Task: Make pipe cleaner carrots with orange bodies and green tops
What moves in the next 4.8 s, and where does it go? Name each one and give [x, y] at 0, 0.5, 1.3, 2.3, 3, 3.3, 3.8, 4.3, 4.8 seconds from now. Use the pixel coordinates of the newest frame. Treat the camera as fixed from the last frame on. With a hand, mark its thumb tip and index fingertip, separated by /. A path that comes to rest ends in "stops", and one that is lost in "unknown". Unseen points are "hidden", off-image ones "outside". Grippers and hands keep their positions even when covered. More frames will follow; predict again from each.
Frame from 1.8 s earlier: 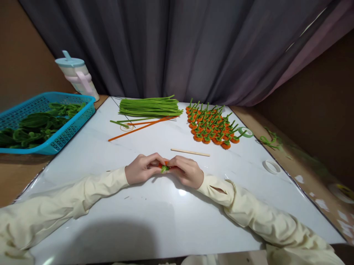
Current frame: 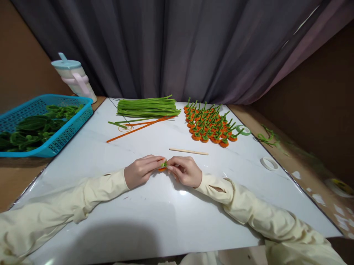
orange pipe cleaner carrot with green top: [163, 166] [163, 163] [164, 167] [162, 168] [163, 161] [163, 158] [162, 156] [165, 154] [166, 153]
left hand: [156, 166]/[169, 164] [163, 156]/[168, 154] [164, 161]/[166, 163] [160, 164]/[159, 170] [168, 155]/[165, 160] [166, 154]/[167, 156] [165, 152]/[166, 152] [163, 151]/[168, 151] [165, 150]/[167, 155]
right hand: [169, 167]/[167, 170] [168, 163]/[169, 166] [172, 165]/[169, 169] [174, 173]/[165, 171] [168, 160]/[170, 164] [172, 152]/[168, 154] [164, 162]/[160, 159] [167, 159]/[166, 150] [167, 157]/[163, 148]

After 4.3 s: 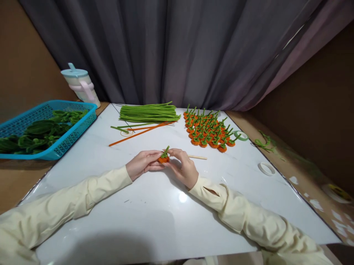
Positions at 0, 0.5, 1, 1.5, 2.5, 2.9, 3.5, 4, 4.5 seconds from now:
orange pipe cleaner carrot with green top: [164, 158] [166, 156] [165, 163] [164, 165] [165, 162] [166, 162] [167, 161] [170, 163] [236, 157]
left hand: [163, 154]/[167, 154] [165, 153]/[167, 158] [168, 159]/[162, 166] [167, 157]/[161, 167] [167, 163]/[162, 165] [165, 161]/[163, 162] [160, 166]/[166, 160] [163, 168]/[169, 163] [164, 170]/[170, 168]
right hand: [167, 162]/[166, 153] [167, 160]/[163, 151] [168, 165]/[164, 166] [161, 177]/[160, 154] [163, 171]/[161, 152] [167, 168]/[162, 156] [171, 169]/[166, 153] [178, 166]/[167, 161] [237, 160]/[231, 155]

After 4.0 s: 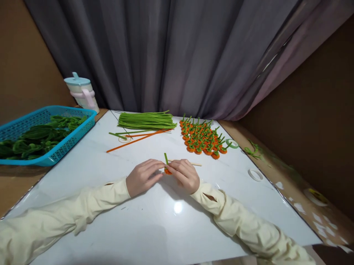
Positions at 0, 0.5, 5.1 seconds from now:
orange pipe cleaner carrot with green top: [168, 169] [229, 164] [224, 154]
orange pipe cleaner: [148, 134] [148, 134] [159, 151]
left hand: [161, 174]/[167, 169] [162, 176]/[168, 174] [129, 143]/[134, 147]
right hand: [175, 172]/[165, 166] [229, 166]/[224, 162] unknown

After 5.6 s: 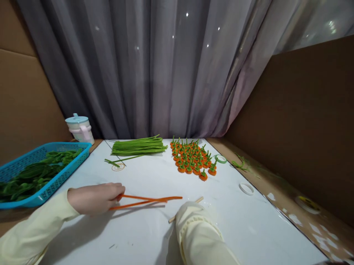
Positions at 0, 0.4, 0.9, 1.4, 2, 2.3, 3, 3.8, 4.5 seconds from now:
orange pipe cleaner: [130, 205] [129, 216] [124, 210] [122, 214] [120, 214] [120, 215] [122, 213] [105, 223] [105, 222]
orange pipe cleaner: [148, 199] [146, 208] [154, 201] [149, 196] [148, 158] [152, 171] [160, 196] [181, 230] [180, 224]
thin wooden stick: [186, 209] [186, 209] [178, 198] [175, 180] [183, 177] stops
left hand: [114, 199]/[114, 205] [137, 200]/[139, 203] [155, 215]/[156, 217] [157, 226]/[150, 227] [157, 223]/[152, 223] [155, 221]/[150, 224] [150, 226]/[148, 225] [152, 189]/[150, 194] [156, 196]/[153, 206]

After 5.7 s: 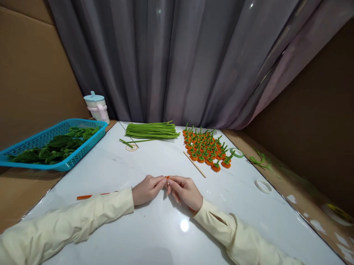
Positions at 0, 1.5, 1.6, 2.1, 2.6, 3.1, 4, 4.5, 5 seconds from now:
orange pipe cleaner: [119, 192] [123, 189] [123, 190] [124, 189] [126, 188] [126, 188] [124, 188] [115, 186] [115, 186]
orange pipe cleaner: [191, 210] [167, 184] [167, 184] [168, 184] [169, 183] [170, 184] [169, 178] [163, 168] [164, 169]
left hand: [166, 181]/[165, 192] [164, 181]/[163, 193] [164, 181]/[162, 193] [164, 181]/[163, 192] [164, 182]/[164, 191] [166, 179]/[164, 190] [161, 182]/[168, 177] [160, 170]/[164, 170] [160, 170]/[163, 172]
right hand: [168, 179]/[164, 187] [171, 191]/[161, 177] [171, 191]/[162, 178] [171, 189]/[163, 177] [171, 186]/[168, 188] [172, 186]/[168, 184] [170, 181]/[166, 182] [163, 169]/[160, 172] [163, 171]/[159, 172]

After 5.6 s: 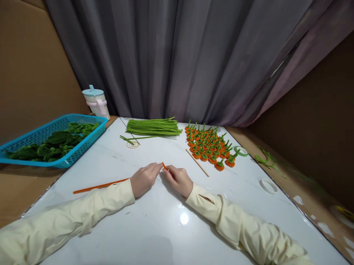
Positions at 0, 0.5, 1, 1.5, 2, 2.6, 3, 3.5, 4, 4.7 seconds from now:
orange pipe cleaner: [119, 181] [121, 179] [119, 173] [117, 175] [117, 166] [118, 166] [118, 166] [117, 169] [118, 171] [122, 156]
orange pipe cleaner: [166, 169] [166, 169] [167, 171] [166, 171] [170, 177] stops
left hand: [160, 171]/[164, 167] [159, 172]/[164, 168] [155, 173]/[161, 170] [155, 174]/[163, 170] [151, 172]/[159, 172] [148, 173]/[158, 174] [149, 174]/[158, 175] [157, 171]/[162, 174] [154, 173]/[161, 174] [152, 172]/[157, 175]
right hand: [165, 170]/[162, 171] [166, 171]/[161, 171] [166, 172]/[161, 167] [168, 175]/[161, 170] [166, 173]/[162, 162] [165, 172]/[161, 163] [169, 173]/[163, 163] [167, 172]/[162, 162] [167, 174]/[161, 162] [162, 176]/[162, 168]

